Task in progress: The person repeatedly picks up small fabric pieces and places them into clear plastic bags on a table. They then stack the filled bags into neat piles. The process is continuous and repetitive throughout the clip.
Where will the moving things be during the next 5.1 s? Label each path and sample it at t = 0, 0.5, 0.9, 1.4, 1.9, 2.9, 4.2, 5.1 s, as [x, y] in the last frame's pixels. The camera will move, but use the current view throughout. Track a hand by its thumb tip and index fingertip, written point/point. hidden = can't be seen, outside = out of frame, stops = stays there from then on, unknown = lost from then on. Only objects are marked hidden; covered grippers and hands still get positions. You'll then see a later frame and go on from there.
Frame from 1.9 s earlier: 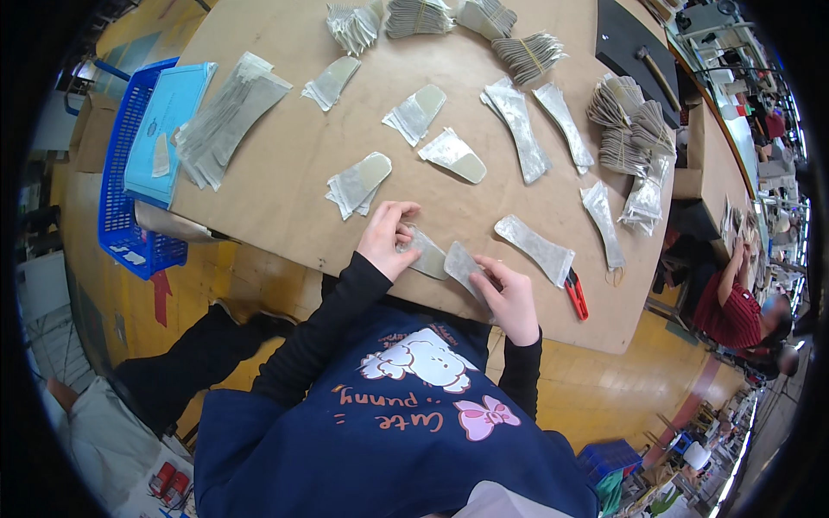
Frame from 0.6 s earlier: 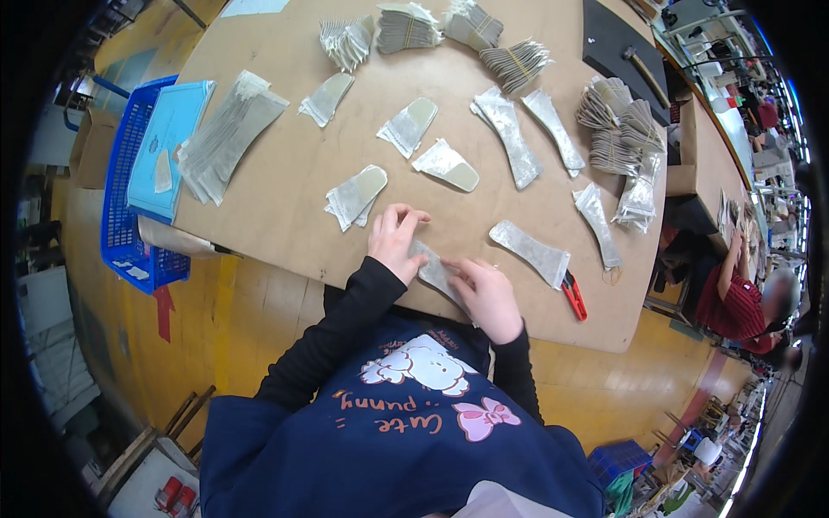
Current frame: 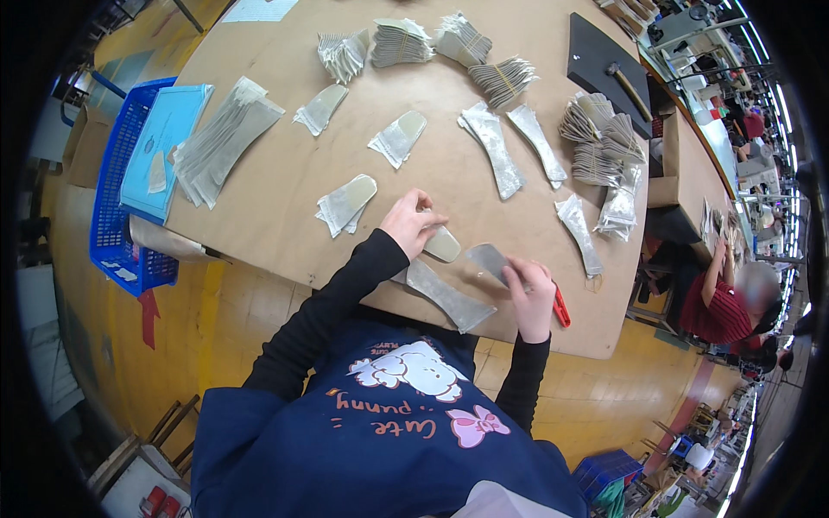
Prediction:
short rounded fabric piece: [403, 273] [403, 273] [403, 273] [403, 273] [425, 187] [371, 237] hidden hidden
long grey fabric strip: [449, 298] [449, 298] [449, 298] [449, 298] [440, 232] hidden hidden hidden
short rounded fabric piece: [435, 240] [431, 234] [427, 231] [433, 224] [470, 208] hidden hidden hidden
long grey fabric strip: [500, 268] [465, 265] [456, 259] [468, 258] [478, 255] [429, 280] [242, 145] [266, 151]
long grey fabric strip: [579, 233] [579, 233] [579, 233] [579, 233] [579, 233] [579, 233] [579, 233] [586, 249]
left hand: [432, 232]/[442, 218] [426, 233]/[437, 218] [427, 242]/[437, 216] [436, 268]/[451, 252] [436, 248]/[444, 231] [408, 278]/[429, 259] [229, 162]/[221, 155] [245, 188]/[241, 166]
right hand: [507, 270]/[509, 260] [477, 264]/[476, 254] [465, 257]/[465, 250] [482, 255]/[482, 246] [486, 277]/[488, 262] [449, 300]/[454, 269] [559, 274]/[562, 264] [574, 244]/[611, 239]

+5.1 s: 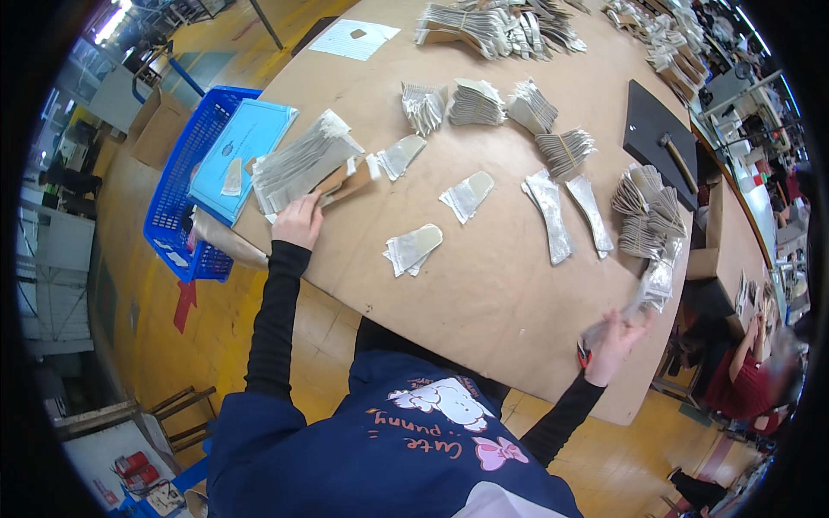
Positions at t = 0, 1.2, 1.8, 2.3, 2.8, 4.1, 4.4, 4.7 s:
long grey fabric strip: [342, 183] [312, 176] [321, 192] stops
short rounded fabric piece: [414, 246] [414, 246] [414, 246] [414, 246] [427, 247] [487, 310] [478, 317] [478, 317]
long grey fabric strip: [622, 317] [578, 303] [579, 305] [567, 308] [513, 301] [582, 337] [564, 325] [546, 286]
long grey fabric strip: hidden [568, 319] [599, 301] stops
left hand: [316, 212]/[316, 192] [283, 210]/[280, 172] [322, 215]/[304, 179] [360, 229]/[355, 207] [425, 261]/[427, 226] [479, 301]/[489, 279] [469, 298]/[473, 285] [477, 261]/[474, 253]
right hand: [611, 311]/[646, 309] [586, 318]/[582, 293] [577, 327]/[589, 305] [548, 326]/[565, 302] [507, 316]/[522, 292] [585, 333]/[590, 323] [568, 323]/[565, 317] [549, 287]/[550, 275]

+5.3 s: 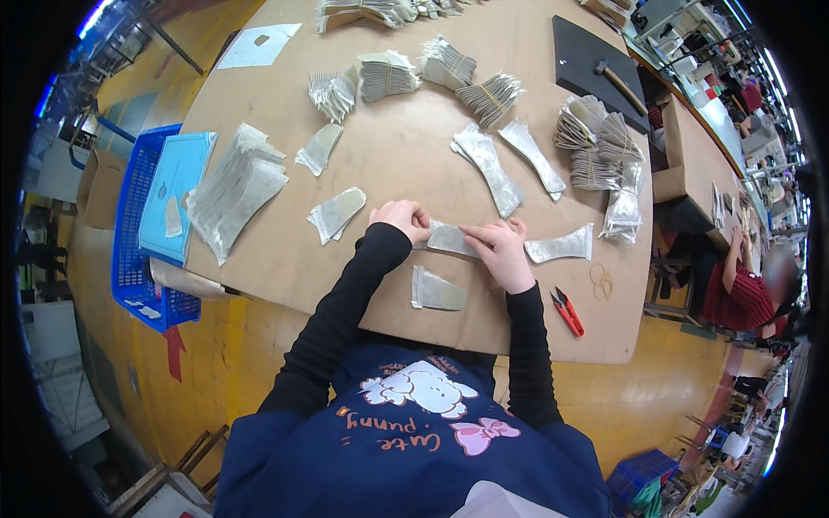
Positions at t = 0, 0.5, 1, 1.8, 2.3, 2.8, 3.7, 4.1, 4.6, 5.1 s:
short rounded fabric piece: [426, 234] [429, 235] [420, 231] [420, 231] [420, 231] [424, 216] [469, 209] [293, 166] hidden hidden
long grey fabric strip: [466, 241] [469, 240] [476, 243] [476, 243] [476, 243] [480, 240] [465, 244] [266, 199] [256, 198] [250, 213]
long grey fabric strip: [561, 246] [561, 246] [582, 269] [485, 302] [472, 300] [475, 303] [455, 232] hidden hidden hidden
left hand: [425, 234]/[421, 230] [429, 239]/[421, 228] [424, 282]/[415, 253] [432, 293]/[418, 247] [431, 290]/[421, 248] [445, 272]/[449, 235] [458, 261]/[454, 250] [266, 220]/[264, 190] [258, 216]/[237, 178] [285, 243]/[280, 222]
right hand: [470, 240]/[463, 231] [474, 241]/[470, 226] [578, 271]/[580, 260] [477, 306]/[474, 291] [465, 305]/[463, 291] [470, 306]/[470, 294] [458, 284]/[474, 252] [489, 276]/[496, 254] [532, 251]/[537, 234] [539, 188]/[544, 164]

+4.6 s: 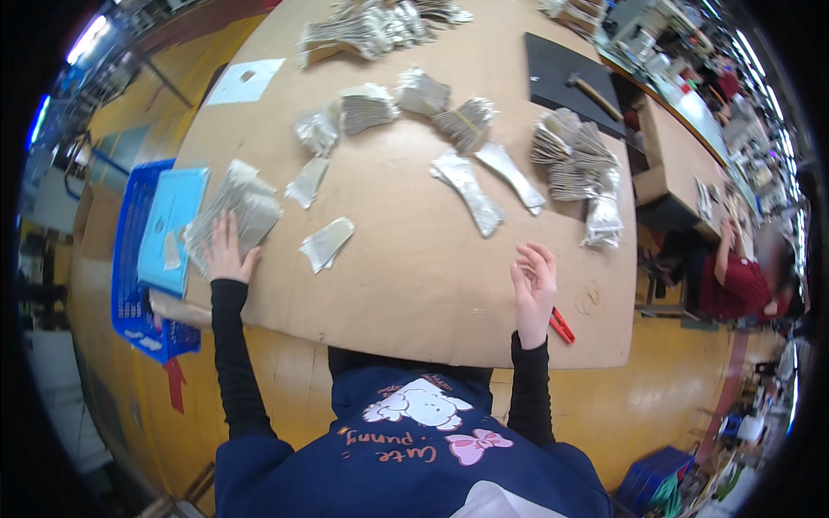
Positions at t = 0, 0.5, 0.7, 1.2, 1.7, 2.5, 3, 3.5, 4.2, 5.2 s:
long grey fabric strip: [250, 231] [245, 246] stops
short rounded fabric piece: [326, 243] [326, 243] [326, 243] [340, 250] [423, 308] stops
long grey fabric strip: [512, 176] [511, 177] [541, 221] [497, 273] [514, 271] [503, 298] [454, 289] [453, 274] [453, 293] [506, 329]
short rounded fabric piece: [307, 181] [307, 181] [307, 181] [307, 181] [319, 174] [344, 259] stops
left hand: [252, 248]/[231, 212] [280, 273]/[274, 253] [291, 273]/[284, 253] [351, 269]/[329, 223] [330, 186]/[309, 152] [413, 281]/[421, 259] [416, 259]/[413, 252] [413, 260]/[413, 254] [418, 263]/[421, 258] [420, 265]/[420, 257]
right hand: [515, 266]/[519, 249] [520, 204]/[523, 180] [536, 238]/[545, 217] [503, 302]/[506, 273] [513, 287]/[526, 264] [501, 309]/[509, 284] [459, 289]/[456, 276] [458, 275]/[453, 261] [453, 292]/[452, 277] [510, 319]/[503, 328]

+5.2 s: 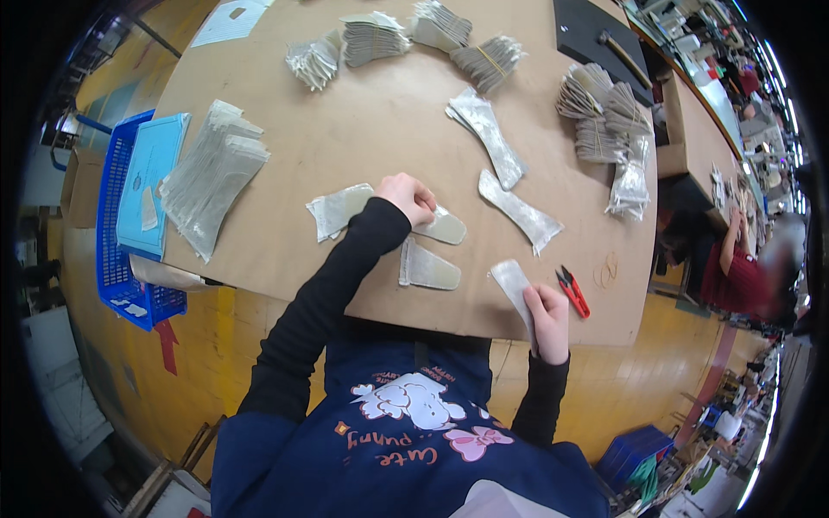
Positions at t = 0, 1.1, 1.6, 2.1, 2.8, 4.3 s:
short rounded fabric piece: [439, 225] [429, 217] [415, 212] stops
long grey fabric strip: [521, 298] [465, 238] [473, 242] stops
long grey fabric strip: [521, 212] [521, 212] [520, 221] [558, 253] [474, 282] [481, 291]
left hand: [427, 217]/[427, 208] [432, 218]/[425, 204] [407, 249]/[401, 241] [420, 268]/[415, 253] [416, 270]/[414, 251] [434, 264]/[422, 252]
right hand: [525, 287]/[516, 295] [467, 223]/[477, 227] [522, 222]/[531, 213] [537, 257]/[535, 245] [467, 280]/[466, 279] [470, 275]/[477, 262]

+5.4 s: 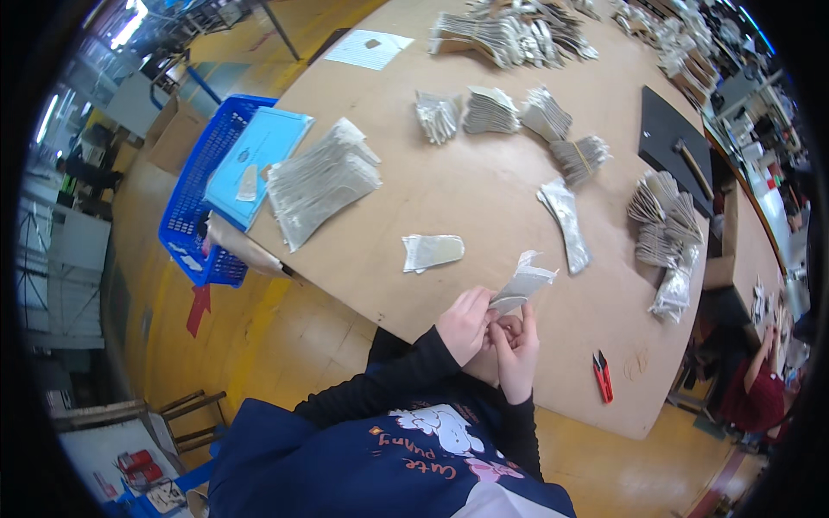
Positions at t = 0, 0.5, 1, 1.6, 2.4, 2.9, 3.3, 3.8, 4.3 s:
long grey fabric strip: [514, 293] [337, 194] [337, 198] [334, 210] stops
short rounded fabric piece: [433, 251] [433, 251] [433, 251] [433, 251] [490, 277] [487, 305] [489, 309] [483, 305] [479, 302]
long grey fabric strip: [567, 224] [567, 224] [561, 212] [556, 278] [598, 317] [556, 311] [532, 330] [517, 326] [510, 320]
left hand: [487, 309]/[489, 295] [339, 209]/[338, 176] [324, 200]/[315, 163] [405, 253]/[407, 217] [476, 283]/[484, 259] [478, 266]/[480, 255] [476, 308]/[479, 281] [476, 308]/[480, 274] [481, 308]/[480, 274]
right hand: [493, 325]/[522, 292] [544, 317]/[550, 292] [564, 223]/[577, 207] [561, 293]/[556, 272] [584, 329]/[604, 321] [550, 324]/[555, 306] [540, 327]/[539, 325] [522, 325]/[523, 325] [515, 321]/[517, 321]

